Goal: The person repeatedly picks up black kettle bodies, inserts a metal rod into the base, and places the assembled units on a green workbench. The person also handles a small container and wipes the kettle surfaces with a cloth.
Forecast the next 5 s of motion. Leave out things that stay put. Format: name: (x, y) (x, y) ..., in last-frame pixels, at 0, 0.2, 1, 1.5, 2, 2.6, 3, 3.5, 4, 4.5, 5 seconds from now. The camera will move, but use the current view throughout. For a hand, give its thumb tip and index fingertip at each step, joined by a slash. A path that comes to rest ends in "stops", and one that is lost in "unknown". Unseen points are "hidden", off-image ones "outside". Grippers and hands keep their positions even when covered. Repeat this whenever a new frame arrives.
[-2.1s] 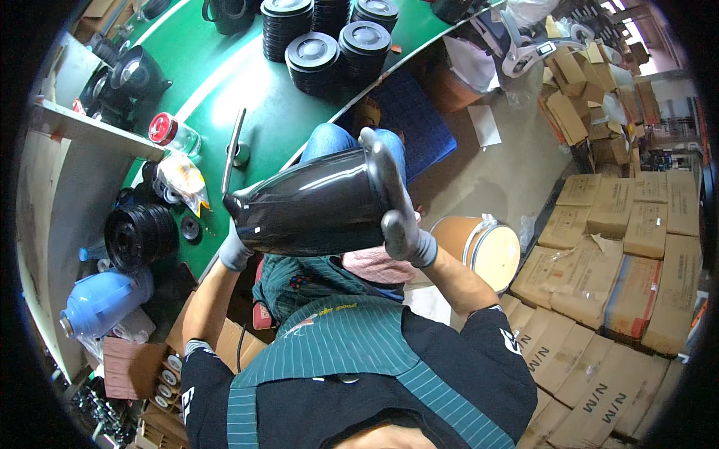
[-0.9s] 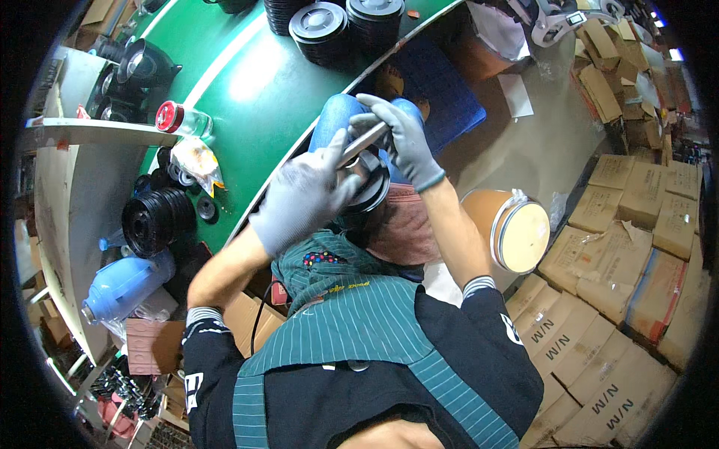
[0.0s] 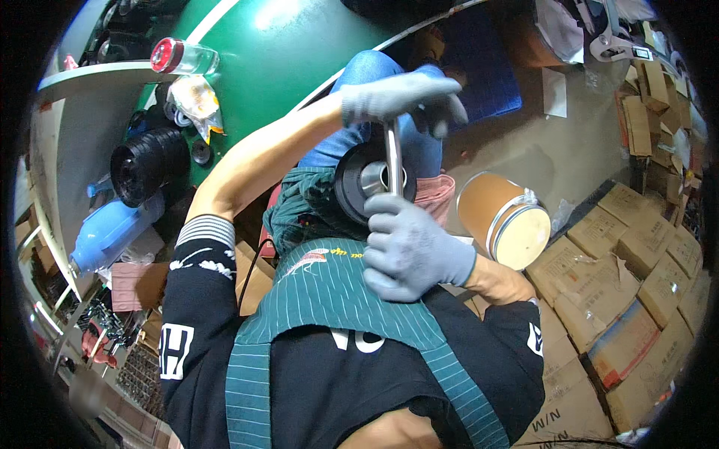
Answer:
black kettle body: (371, 189) (371, 189) (361, 175) (308, 89) outside outside stops
black kettle body: outside outside outside outside outside (156, 1) outside (295, 88) (294, 133) (292, 117) (298, 113)
metal T-handle wrench: (391, 168) (388, 187) (255, 70) (248, 71) stops
round black base cap: outside outside outside outside outside outside outside outside outside outside (334, 86)
left hand: (457, 86)/(461, 122) (503, 173)/(481, 200) (260, 86)/(254, 82) (280, 149)/(239, 100) outside outside (157, 2)/outside (233, 129)/(230, 103) (275, 143)/(273, 112) (287, 142)/(287, 121) (296, 143)/(298, 119)
right hand: (371, 276)/(388, 262) (285, 258)/(318, 243) (364, 203)/(382, 152) (404, 88)/(392, 69) (432, 91)/(384, 91) (416, 92)/(373, 91) (368, 94)/(352, 74) (335, 147)/(332, 116) (330, 208)/(350, 182) outside (337, 149)/(334, 51)

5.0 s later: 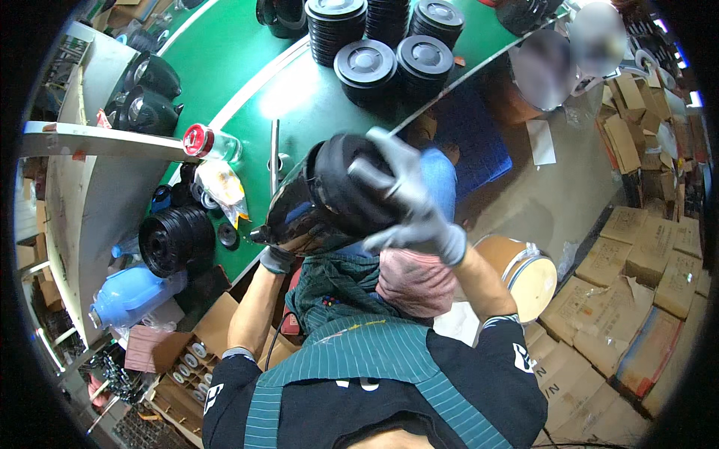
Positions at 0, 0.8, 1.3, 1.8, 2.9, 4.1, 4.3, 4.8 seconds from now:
black kettle body: (318, 202) (334, 230) (357, 232) (353, 230) (357, 249) (370, 228) (413, 232) (383, 253)
metal T-handle wrench: (275, 162) (275, 162) (275, 162) (275, 162) (275, 162) (275, 162) (275, 162) (300, 150)
round black base cap: (357, 185) (390, 241) (420, 224) (422, 237) (427, 242) (444, 222) (476, 203) (385, 236)
left hand: (314, 228)/(315, 206) (311, 235)/(326, 218) (313, 224)/(312, 201) (322, 235)/(329, 207) (314, 246)/(315, 217) (333, 234)/(337, 203) (365, 257)/(366, 225) (300, 168)/(292, 147)
right hand: (364, 238)/(357, 157) (381, 301)/(385, 238) (425, 204)/(421, 171) (420, 269)/(411, 204) (431, 229)/(404, 199) (453, 241)/(450, 205) (481, 215)/(459, 180) (393, 240)/(415, 193)

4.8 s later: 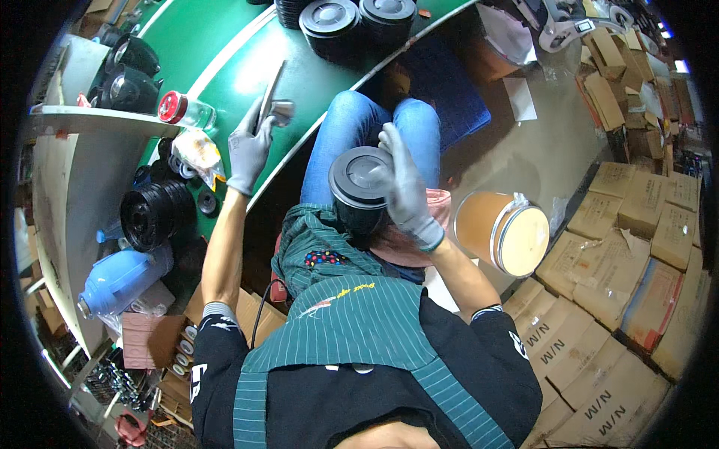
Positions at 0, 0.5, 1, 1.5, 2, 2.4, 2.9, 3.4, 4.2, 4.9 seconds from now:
black kettle body: (363, 196) (368, 205) (368, 205) (368, 205) (368, 205) (368, 205) (381, 173) (245, 67) outside outside
black kettle body: (134, 56) (134, 56) (134, 56) (134, 56) (134, 56) (134, 56) (134, 56) (134, 56) (130, 59) (170, 29)
metal T-handle wrench: (271, 103) (378, 152) (381, 163) (365, 176) (374, 179) (291, 109) (252, 120) stops
round black base cap: (363, 176) (371, 195) (371, 195) (371, 195) (371, 195) (371, 195) (402, 150) (295, 45) hidden hidden
left hand: (273, 122)/(264, 103) (396, 211)/(390, 142) (391, 207)/(381, 151) (368, 128)/(386, 132) (427, 138)/(435, 147) (263, 112)/(278, 130) (265, 146)/(248, 135) (237, 114)/(208, 97) (139, 36)/(133, 41) (144, 53)/(148, 30)
right hand: (370, 173)/(388, 128) (370, 105)/(346, 99) (371, 122)/(346, 117) (409, 253)/(396, 248) (329, 267)/(346, 252) (391, 219)/(415, 158) (400, 201)/(422, 146) (364, 109)/(334, 106) (360, 133)/(337, 153) (288, 105)/(282, 65)

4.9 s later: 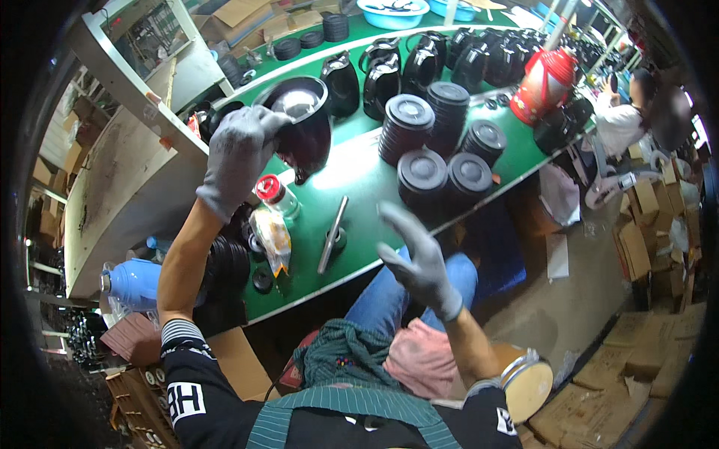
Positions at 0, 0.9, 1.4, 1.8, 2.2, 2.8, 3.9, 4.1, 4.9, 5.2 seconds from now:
black kettle body: (297, 126) (366, 290) (358, 285) (355, 282) (369, 298) (370, 310) (384, 330) (368, 306) (401, 344) (404, 351)
metal T-handle wrench: (334, 236) (334, 236) (334, 236) (334, 236) (334, 236) (334, 236) (334, 236) (334, 236) (334, 236) (387, 260)
round black base cap: (470, 174) (470, 174) (463, 169) (462, 199) (420, 303) (432, 321) (440, 329) (427, 312) (408, 334) (402, 344)
left hand: (270, 138)/(282, 120) (340, 284)/(341, 258) unknown
right hand: (376, 253)/(381, 217) (397, 334)/(410, 311) (446, 180)/(473, 155) (444, 231)/(460, 196) (407, 347)/(415, 295) (430, 331)/(454, 279) (443, 306)/(429, 287) (434, 356)/(447, 294) (402, 347)/(405, 307) (467, 311)/(436, 279)

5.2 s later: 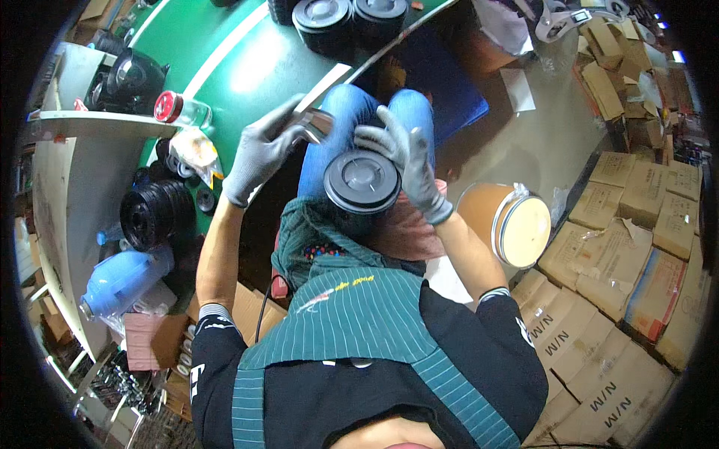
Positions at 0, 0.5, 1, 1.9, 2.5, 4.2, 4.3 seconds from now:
black kettle body: (362, 193) (362, 193) (362, 193) (362, 193) (362, 193) (355, 210) (355, 210)
metal T-handle wrench: (309, 110) (331, 140) (359, 178) (355, 189) (346, 164) (261, 123) (255, 124)
round black base cap: (362, 181) (362, 181) (362, 181) (362, 181) (362, 181) (353, 195) (353, 195)
left hand: (300, 130)/(297, 103) (405, 208)/(394, 133) (368, 99)/(390, 119) (350, 151)/(335, 145) (360, 179)/(330, 186) (267, 144)/(264, 153) (259, 140)/(257, 151)
right hand: (421, 132)/(376, 113) (368, 120)/(346, 113) (406, 255)/(395, 251) (395, 97)/(334, 84) (391, 86)/(353, 91) (363, 238)/(369, 173) (361, 240)/(366, 178)

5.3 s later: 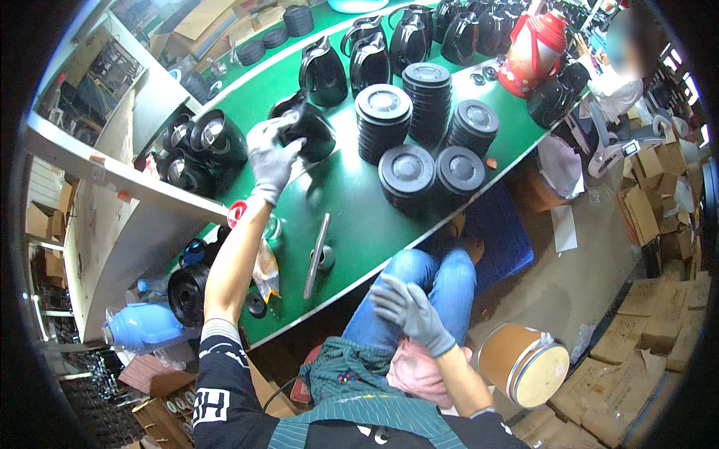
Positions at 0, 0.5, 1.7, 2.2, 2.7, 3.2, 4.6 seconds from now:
black kettle body: (303, 129) (330, 100) stops
black kettle body: (219, 138) (219, 138) (366, 265) (355, 290) (330, 291) (343, 294) (380, 298)
round black base cap: (407, 168) (407, 168) (407, 168) (407, 168) (404, 165) (384, 299) (438, 356)
left hand: (301, 143)/(292, 124) (275, 91)/(254, 76) (306, 322)/(314, 303) (328, 310)/(328, 290) (330, 319)/(332, 300) (345, 322)/(348, 298) (332, 332)/(337, 309)
right hand: (412, 285)/(383, 278) (415, 296)/(388, 297) (390, 352)/(400, 340) (395, 352)/(412, 314) (384, 179)/(405, 133) (380, 329)/(387, 263) (436, 378)/(439, 306)

